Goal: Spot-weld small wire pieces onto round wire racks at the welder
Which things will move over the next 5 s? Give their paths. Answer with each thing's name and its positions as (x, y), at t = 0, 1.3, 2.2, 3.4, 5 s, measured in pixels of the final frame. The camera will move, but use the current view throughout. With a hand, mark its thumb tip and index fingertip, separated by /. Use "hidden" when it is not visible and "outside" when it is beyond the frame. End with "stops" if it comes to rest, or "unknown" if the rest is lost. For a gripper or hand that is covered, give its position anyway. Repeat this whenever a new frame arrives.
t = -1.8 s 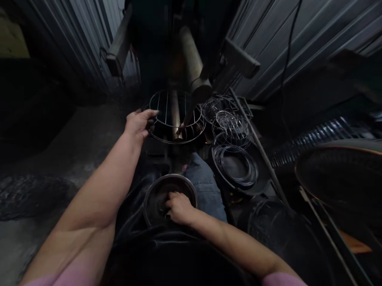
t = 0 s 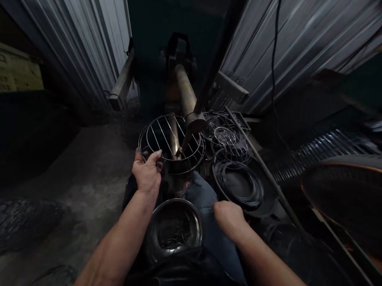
left hand: (162, 150)/(148, 150) (164, 145)/(152, 144) (165, 143)/(154, 147) (162, 143)/(148, 142) (163, 141)/(149, 135)

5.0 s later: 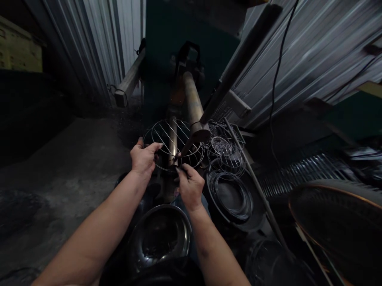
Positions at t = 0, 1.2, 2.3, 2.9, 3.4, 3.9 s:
round wire rack: (174, 144) (170, 143) (171, 151) stops
small wire piece: hidden hidden (201, 219) (205, 216) (199, 217) (169, 243)
left hand: (162, 144)/(148, 136) (151, 140)/(140, 137) (156, 156)/(142, 156) (158, 154)/(143, 155) (161, 155)/(148, 154) (158, 156)/(145, 155)
right hand: (179, 168)/(177, 166) (155, 257)/(152, 252) (201, 221)/(197, 218) (208, 213)/(212, 212) (199, 216)/(199, 217) (177, 246)/(172, 253)

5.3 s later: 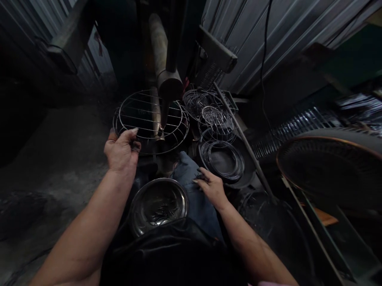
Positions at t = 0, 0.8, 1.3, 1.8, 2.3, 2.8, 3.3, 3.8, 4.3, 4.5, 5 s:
round wire rack: (152, 122) (152, 121) (148, 118) (147, 116) (147, 116) (148, 116) (147, 116) (149, 117) (146, 117) stops
small wire piece: (196, 178) (160, 141) (163, 141) (161, 140) (162, 139) (162, 138) (160, 136) hidden hidden hidden hidden
left hand: (136, 132)/(122, 133) (140, 129)/(126, 130) (134, 127)/(121, 127) (132, 125)/(120, 124) (132, 125)/(119, 124) (133, 123)/(121, 123) (133, 120)/(121, 121) (127, 114)/(114, 112) (124, 118)/(108, 116) (125, 130)/(107, 131) (146, 141)/(137, 135)
right hand: (195, 179)/(195, 170) (165, 144)/(159, 143) (165, 143)/(163, 145) (163, 145)/(161, 144) (164, 145)/(163, 144) (164, 144)/(163, 144) (164, 141)/(162, 142) (173, 186)/(166, 185) (176, 215)/(171, 216) (174, 208)/(167, 207) (163, 144)/(162, 145)

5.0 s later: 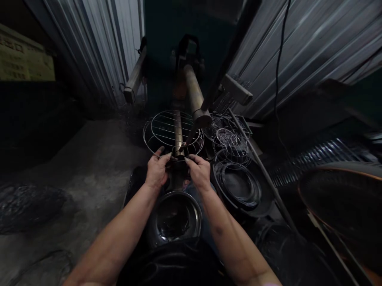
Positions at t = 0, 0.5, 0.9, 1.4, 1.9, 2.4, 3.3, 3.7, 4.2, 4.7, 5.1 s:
left hand: (172, 153)/(164, 147) (172, 154)/(166, 148) (180, 155)/(174, 149) (180, 156)/(173, 150) (179, 155)/(173, 150) (179, 156)/(176, 151) (178, 156)/(177, 152) (178, 156)/(176, 152) (176, 159)/(173, 155) unknown

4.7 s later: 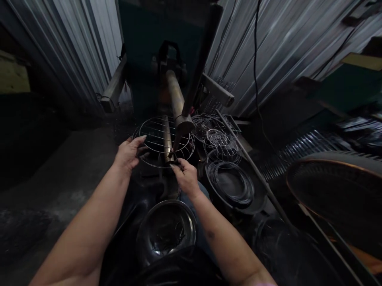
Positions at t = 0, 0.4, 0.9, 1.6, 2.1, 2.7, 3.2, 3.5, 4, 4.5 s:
round wire rack: (165, 141) (163, 141) (162, 142) (163, 144) (160, 143) (161, 142) (163, 146) (166, 144) (157, 146) (164, 148)
small wire piece: hidden hidden (185, 191) (173, 162) (171, 159) (172, 158) (173, 158) hidden hidden hidden
right hand: (172, 165)/(170, 162) (169, 165)/(170, 162) (186, 195)/(183, 190) (175, 164)/(171, 164) (172, 161)/(170, 162) (173, 161)/(171, 161) (174, 157)/(172, 159) (175, 181)/(172, 178) (176, 236)/(171, 236) (198, 205)/(200, 207)

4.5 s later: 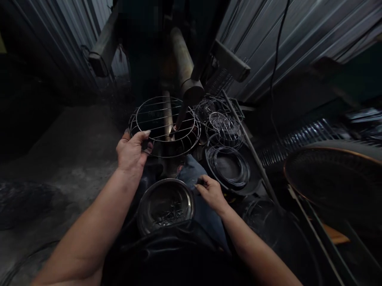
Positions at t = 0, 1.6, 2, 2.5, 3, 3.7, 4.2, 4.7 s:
round wire rack: (165, 126) (165, 118) (165, 118) (165, 118) (164, 119) (164, 117) (165, 115) (166, 119)
small wire piece: (196, 184) (174, 142) (174, 139) (174, 137) (176, 142) (173, 136) (173, 133) (173, 140)
left hand: (149, 132)/(137, 133) (153, 127)/(141, 126) (153, 124)/(141, 123) (153, 122)/(140, 124) (148, 119)/(136, 117) (156, 122)/(142, 121) stops
right hand: (196, 185)/(198, 186) (175, 144)/(173, 145) (176, 144)/(175, 143) (175, 139)/(173, 139) (181, 144)/(179, 136) (174, 138)/(173, 139) (174, 133)/(172, 135) (176, 142)/(174, 142)

